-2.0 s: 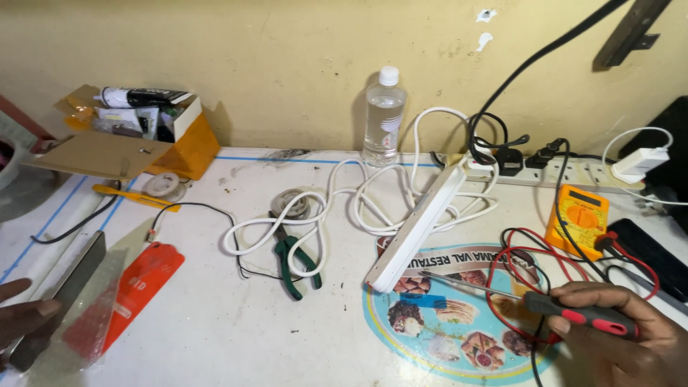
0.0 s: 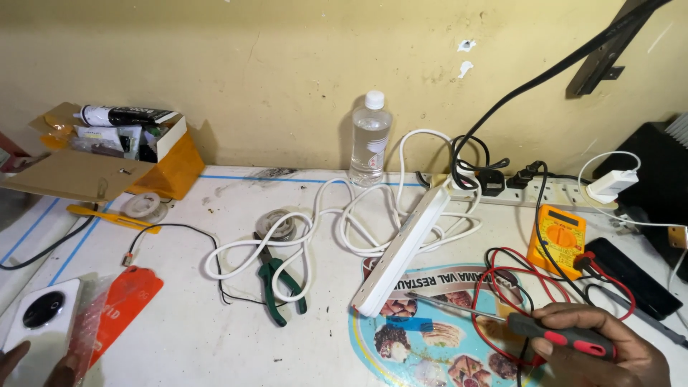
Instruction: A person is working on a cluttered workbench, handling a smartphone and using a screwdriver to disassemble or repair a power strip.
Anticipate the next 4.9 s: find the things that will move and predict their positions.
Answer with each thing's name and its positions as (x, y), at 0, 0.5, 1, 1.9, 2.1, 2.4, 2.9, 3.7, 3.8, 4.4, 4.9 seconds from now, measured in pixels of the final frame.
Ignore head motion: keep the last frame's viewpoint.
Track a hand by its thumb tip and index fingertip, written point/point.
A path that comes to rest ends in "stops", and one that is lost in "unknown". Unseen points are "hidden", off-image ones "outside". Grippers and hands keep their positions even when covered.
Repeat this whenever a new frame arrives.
black and red screwdriver: (522, 325) (527, 321) (540, 320) (527, 324) (527, 324) (516, 329) (487, 343) stops
right hand: (543, 356)/(549, 326) (538, 341)/(554, 324) (556, 346)/(574, 325) (541, 352)/(560, 329) (543, 354)/(561, 330) (529, 351)/(546, 333) (501, 363)/(519, 339) stops

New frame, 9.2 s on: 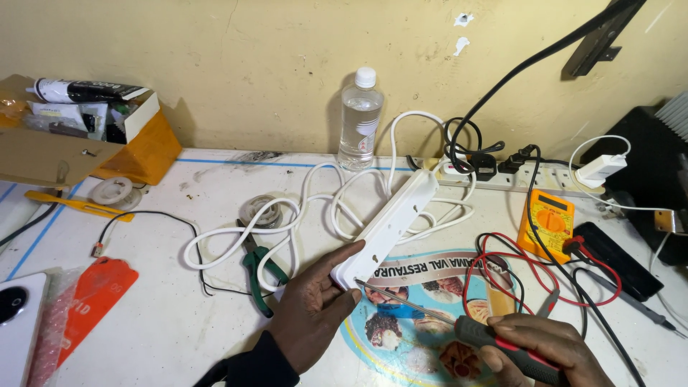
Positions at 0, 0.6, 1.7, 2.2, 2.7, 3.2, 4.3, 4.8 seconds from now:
black and red screwdriver: (469, 330) (469, 330) (462, 320) (465, 314) (467, 316) (467, 315) (471, 307) (488, 306)
right hand: (487, 346)/(503, 328) (487, 346)/(504, 327) (483, 329)/(480, 308) (487, 328)/(506, 306) (481, 330)/(503, 306) (501, 319)/(493, 306) (487, 312)/(509, 294) (515, 321)/(538, 299)

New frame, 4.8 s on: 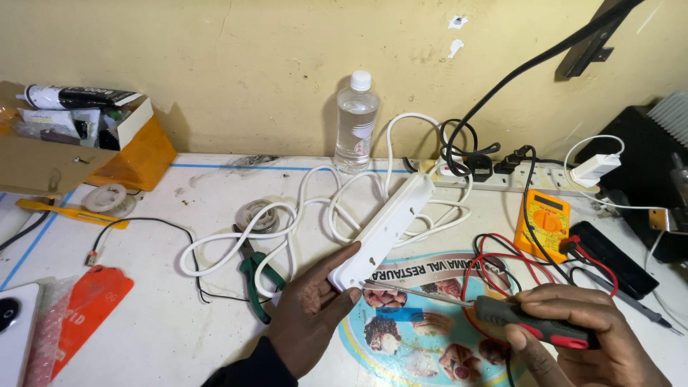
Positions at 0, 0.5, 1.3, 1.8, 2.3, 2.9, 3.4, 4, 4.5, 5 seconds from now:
black and red screwdriver: (487, 310) (499, 289) (493, 296) (496, 293) (489, 296) (470, 285) (462, 274) (480, 283) (470, 249) (467, 250)
white power strip with white cord: (383, 232) (384, 231) (398, 230) (398, 231) (384, 247) (382, 240) (385, 235) (381, 238) (371, 242) (370, 243)
left hand: (358, 288)/(358, 244) (375, 261)/(351, 236) (389, 256)/(388, 240) (392, 260)/(379, 240) (377, 290)/(361, 257) (373, 287)/(386, 231) (379, 285)/(388, 212) (381, 282)/(377, 215) (375, 282)/(381, 228) (378, 279)/(377, 219)
right hand: (514, 325)/(536, 302) (519, 307)/(540, 285) (507, 310)/(535, 296) (511, 308)/(539, 296) (489, 313)/(495, 295) (497, 330)/(462, 292) (463, 297)/(466, 293) (471, 291)/(447, 284) (480, 252)/(490, 219) (495, 259)/(491, 251)

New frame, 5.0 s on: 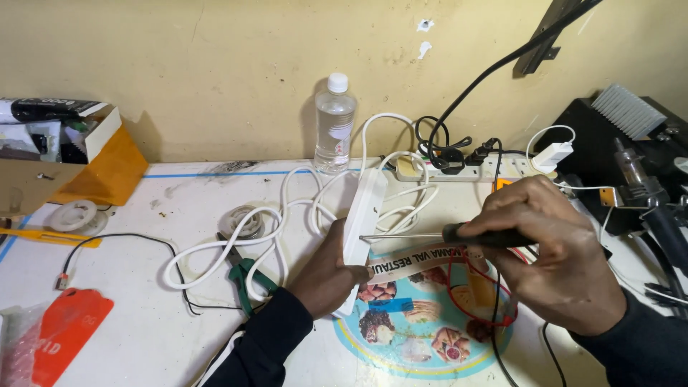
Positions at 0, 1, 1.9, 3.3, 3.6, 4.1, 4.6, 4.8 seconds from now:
black and red screwdriver: (454, 234) (445, 222) (439, 208) (446, 209) (426, 197) (455, 193) (481, 180) (475, 181)
small metal screw: hidden hidden hidden (358, 233) (360, 233) (362, 233) (377, 236) (373, 241)
left hand: (371, 272)/(364, 214) (369, 272)/(369, 219) (372, 251)/(362, 221) (371, 243)/(373, 222) (373, 243)/(372, 218) (374, 243)/(375, 220) (370, 242)/(356, 208) (379, 244)/(376, 220)
right hand: (479, 240)/(476, 233) (478, 217)/(472, 226) (478, 183)/(475, 185) (391, 222)/(402, 215) (383, 223)/(375, 210) (402, 215)/(397, 203) (426, 204)/(423, 198) (423, 207)/(420, 202)

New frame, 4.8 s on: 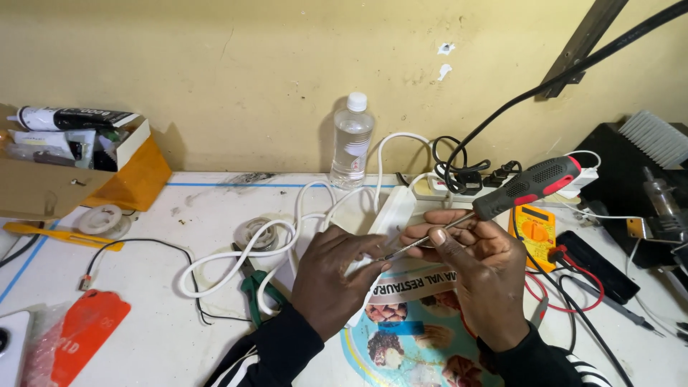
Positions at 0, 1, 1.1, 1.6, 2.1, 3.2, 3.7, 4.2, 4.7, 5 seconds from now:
black and red screwdriver: (488, 206) (423, 289) (415, 292) (407, 287) (483, 281) (508, 256) (459, 292) (406, 275) stops
small metal screw: hidden hidden hidden (343, 319) (372, 310) hidden hidden hidden hidden hidden
left hand: (388, 264)/(386, 240) (365, 279)/(362, 272) (366, 278)/(363, 272) (357, 276)/(366, 272) (371, 275)/(369, 270) (437, 303)/(437, 297) (442, 307)/(448, 291) (407, 261)/(411, 266) (404, 261)/(404, 251) (408, 265)/(405, 256)
right hand: (434, 231)/(431, 225) (371, 305)/(366, 299) (367, 308)/(363, 300) (360, 313)/(350, 288) (407, 298)/(398, 299) (484, 285)/(458, 284) (450, 305)/(430, 303) (471, 333)/(484, 354) (624, 279)/(599, 268) (612, 284)/(589, 269)

